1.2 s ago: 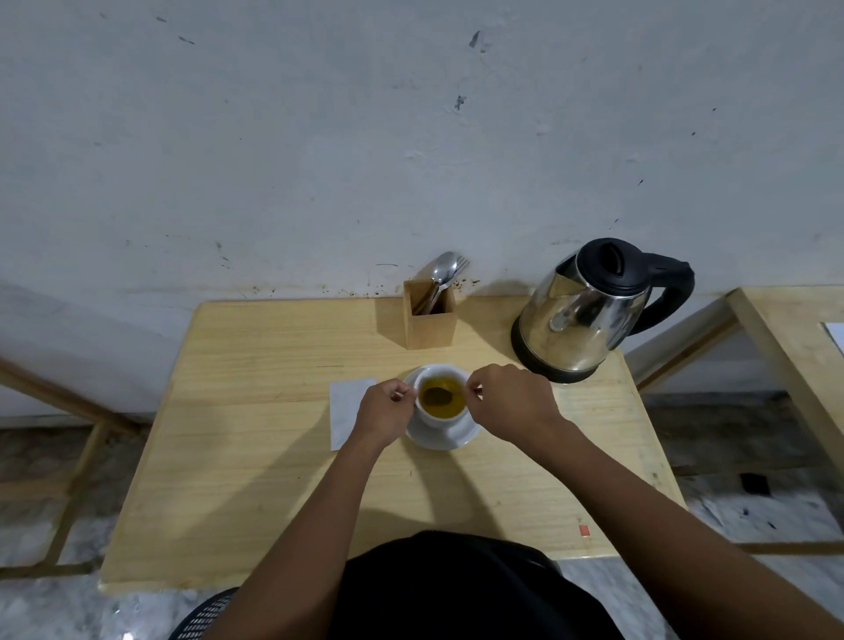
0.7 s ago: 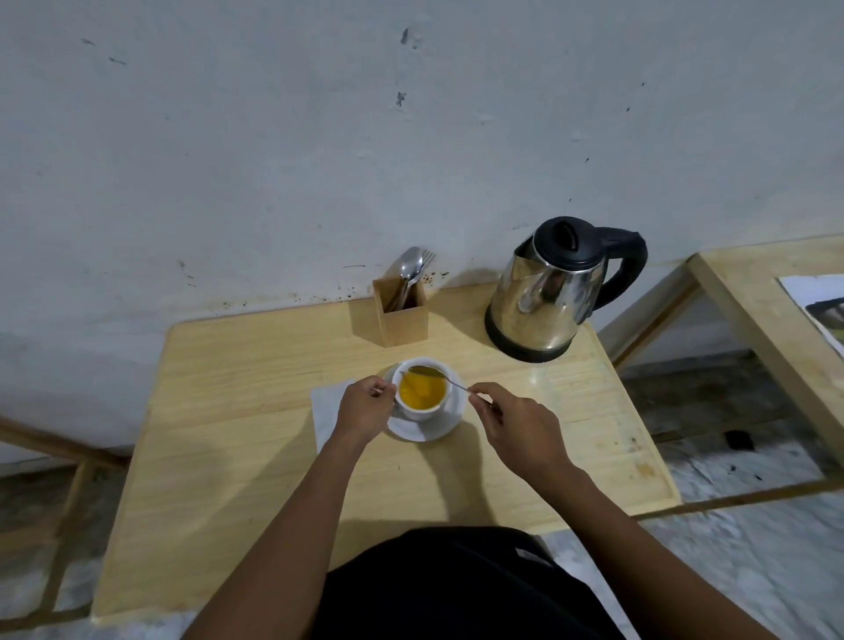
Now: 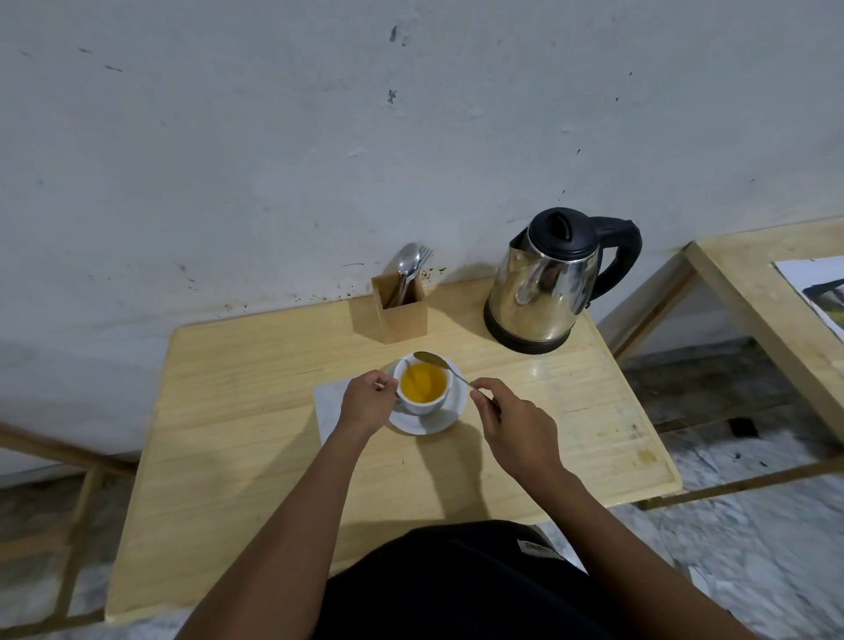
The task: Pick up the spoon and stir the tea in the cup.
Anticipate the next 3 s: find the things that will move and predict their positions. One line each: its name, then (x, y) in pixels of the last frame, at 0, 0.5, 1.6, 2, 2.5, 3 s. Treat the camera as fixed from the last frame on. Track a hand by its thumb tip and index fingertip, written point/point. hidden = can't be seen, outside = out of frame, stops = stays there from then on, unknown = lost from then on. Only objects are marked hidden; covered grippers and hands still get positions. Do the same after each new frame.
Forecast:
metal teaspoon: (455, 373) (456, 374) (496, 383) (488, 385) stops
right hand: (477, 393)/(476, 385) (480, 394)/(474, 389) (511, 399)/(502, 402) (498, 404)/(497, 423) (504, 402)/(501, 406) (489, 391)/(487, 396)

